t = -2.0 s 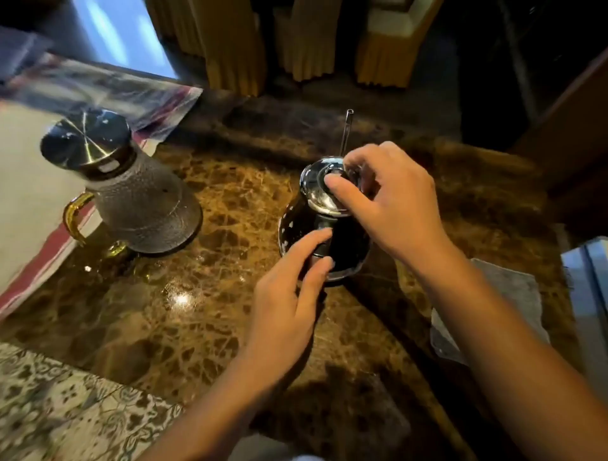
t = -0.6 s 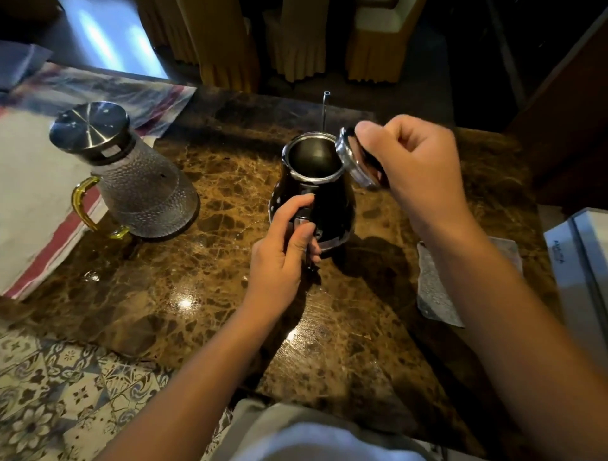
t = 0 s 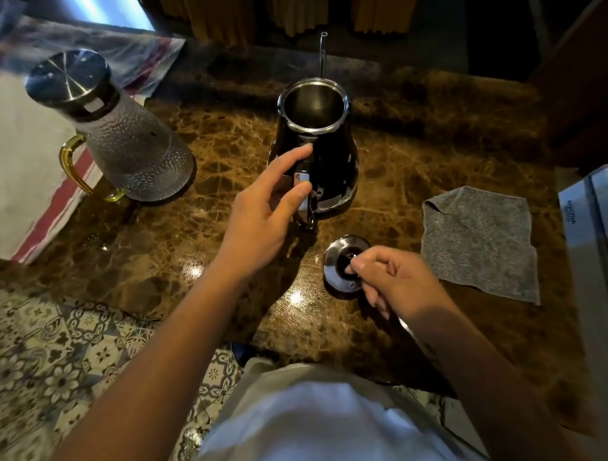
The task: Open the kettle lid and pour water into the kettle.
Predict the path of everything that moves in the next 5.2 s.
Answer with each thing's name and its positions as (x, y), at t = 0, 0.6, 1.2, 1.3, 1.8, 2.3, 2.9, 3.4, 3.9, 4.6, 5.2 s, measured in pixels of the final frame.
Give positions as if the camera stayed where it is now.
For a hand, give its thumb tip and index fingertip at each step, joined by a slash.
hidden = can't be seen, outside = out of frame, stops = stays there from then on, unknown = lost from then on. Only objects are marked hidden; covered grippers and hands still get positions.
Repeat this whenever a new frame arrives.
steel kettle lid with black knob: (347, 264) (334, 288) stops
textured glass pitcher with yellow handle: (136, 151) (136, 151) (136, 151) (136, 151) (136, 151) (131, 157) (134, 149) (131, 131) stops
flat round steel pitcher lid: (67, 78) (67, 78) (67, 78) (67, 78) (67, 78) (75, 79) (64, 73) (82, 64) (226, 239) (250, 282) (246, 282)
left hand: (303, 184)/(303, 145) (303, 186)/(304, 148) (105, 150)/(80, 121) (62, 148)/(28, 116) (54, 145)/(46, 120) (59, 146)/(70, 131) (75, 156)/(73, 127) (68, 153)/(77, 127) (73, 155)/(87, 136) (67, 152)/(81, 134) (65, 151)/(81, 135)
right hand: (358, 259)/(351, 276) (342, 280)/(341, 298) (276, 149)/(271, 116) (224, 141)/(221, 78) (44, 84)/(35, 18) (32, 93)/(55, 52) (12, 73)/(51, 48) (34, 58)/(75, 19) (185, 239)/(215, 208) (206, 285)/(250, 254) (203, 283)/(251, 253)

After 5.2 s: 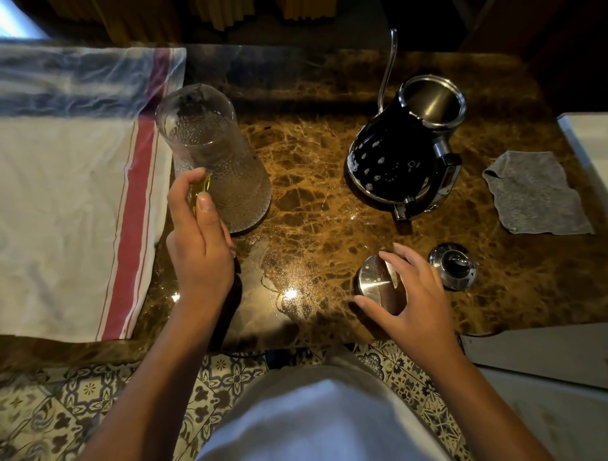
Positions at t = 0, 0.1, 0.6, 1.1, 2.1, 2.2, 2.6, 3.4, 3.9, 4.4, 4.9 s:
black gooseneck kettle: (405, 152) (405, 152) (405, 152) (396, 147) (375, 155) (377, 154) (381, 156) stops
textured glass pitcher with yellow handle: (219, 165) (219, 165) (221, 166) (219, 166) (234, 166) (242, 157) (281, 132) (291, 125) (288, 122) (284, 115) (288, 104)
left hand: (196, 197)/(197, 175) (197, 198)/(198, 176) (197, 198)/(201, 177) (199, 198)/(199, 174) (202, 127)/(198, 166) (218, 106)/(209, 146) (301, 60)/(248, 86) (354, 51)/(301, 76) (368, 43)/(296, 63) (361, 44)/(300, 59) (382, 37)/(303, 43)
right hand: (356, 296)/(379, 255) (365, 289)/(385, 250) (438, 186)/(451, 173) (434, 138)/(422, 173) (412, 153)/(394, 192) (415, 154)/(394, 193) (420, 150)/(405, 200) (413, 153)/(398, 202) stops

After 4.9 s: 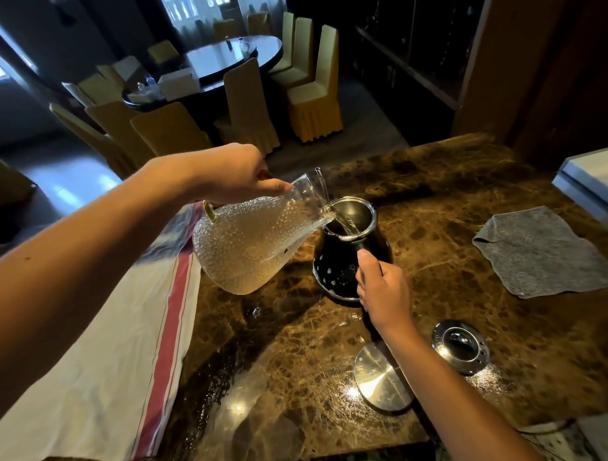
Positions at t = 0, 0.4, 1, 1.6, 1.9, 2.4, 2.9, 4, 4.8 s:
textured glass pitcher with yellow handle: (258, 235) (258, 234) (257, 233) (256, 233) (255, 231) (255, 232) (255, 232) (262, 223) (262, 224)
left hand: (295, 191)/(256, 199) (299, 193)/(251, 194) (299, 192)/(252, 192) (301, 192)/(254, 193) (302, 192)/(255, 189) (304, 190)/(256, 191) (305, 182)/(256, 185) (318, 182)/(269, 175) (318, 184)/(272, 176)

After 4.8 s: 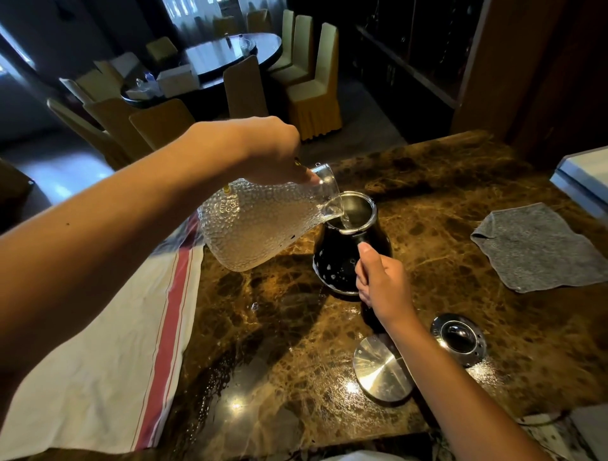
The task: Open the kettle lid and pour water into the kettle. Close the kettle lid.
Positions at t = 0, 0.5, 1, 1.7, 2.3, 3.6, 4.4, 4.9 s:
textured glass pitcher with yellow handle: (264, 217) (266, 240) (240, 268) (212, 283) (213, 279) (207, 285) (216, 288) (221, 284)
flat round steel pitcher lid: (383, 368) (383, 368) (383, 368) (383, 368) (383, 368) (167, 246) (179, 247) (186, 247)
left hand: (320, 177)/(274, 169) (293, 189)/(256, 208) (190, 245)/(198, 287) (166, 291)/(189, 320) (177, 293)/(196, 322) (181, 293)/(195, 318) (186, 293)/(208, 320) (197, 297)/(176, 301)
right hand: (357, 244)/(367, 287) (361, 245)/(367, 287) (362, 243)/(364, 285) (361, 245)/(363, 283) (362, 308)/(389, 283) (150, 269)/(158, 227) (169, 249)/(166, 235) (327, 255)/(312, 238)

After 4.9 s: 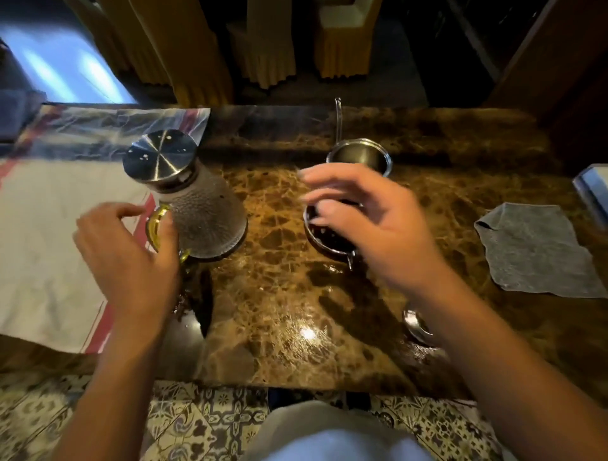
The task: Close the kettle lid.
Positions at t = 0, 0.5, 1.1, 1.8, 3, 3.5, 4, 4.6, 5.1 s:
steel kettle lid with black knob: (421, 324) (421, 324) (447, 310) (449, 247) (352, 170) (350, 174) (357, 173) (351, 172) (373, 169)
black gooseneck kettle: (348, 200) (348, 200) (351, 207) (348, 207) (351, 212) (349, 212) (350, 211) (346, 218) (341, 217)
left hand: (165, 216)/(141, 216) (380, 230)/(372, 201) (358, 228)/(357, 213) (351, 229)/(343, 210) (357, 231)/(352, 210) (353, 229)/(348, 210) (356, 228)/(357, 208) (357, 228)/(349, 211) (352, 163)/(338, 177)
right hand: (324, 203)/(310, 179) (431, 299)/(438, 292) (441, 302)/(465, 322) (440, 230)/(453, 247) (332, 154)/(356, 167) (327, 160)/(335, 150) (332, 169)/(355, 174) (339, 164)/(347, 147) (448, 159)/(447, 131)

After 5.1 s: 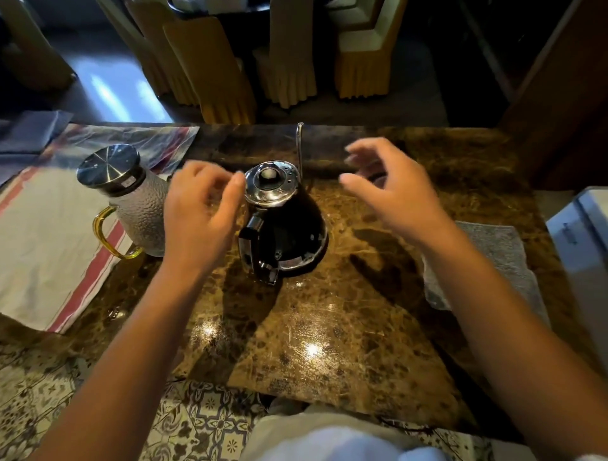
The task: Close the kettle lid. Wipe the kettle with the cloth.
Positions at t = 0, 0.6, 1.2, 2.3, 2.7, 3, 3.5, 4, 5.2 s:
steel kettle lid with black knob: (271, 183) (271, 183) (271, 183) (271, 183) (271, 183) (271, 183) (271, 183) (271, 183) (281, 188)
small gray cloth: (489, 269) (480, 269) (453, 269) (277, 242) (293, 202) (306, 255) (291, 213) (300, 251) (304, 239)
left hand: (239, 175)/(238, 188) (295, 177)/(299, 166) (305, 183)/(300, 167) (292, 166)/(294, 154) (293, 158)/(289, 156) (292, 157)/(289, 156) (290, 157)/(289, 156) (292, 160)/(290, 159) (298, 168)/(295, 166)
right hand: (342, 175)/(347, 150) (425, 249)/(459, 233) (431, 249)/(429, 242) (306, 236)/(308, 215) (296, 217)/(312, 193) (304, 266)/(301, 253) (299, 222)/(299, 209) (301, 262)/(293, 243) (303, 259)/(309, 240)

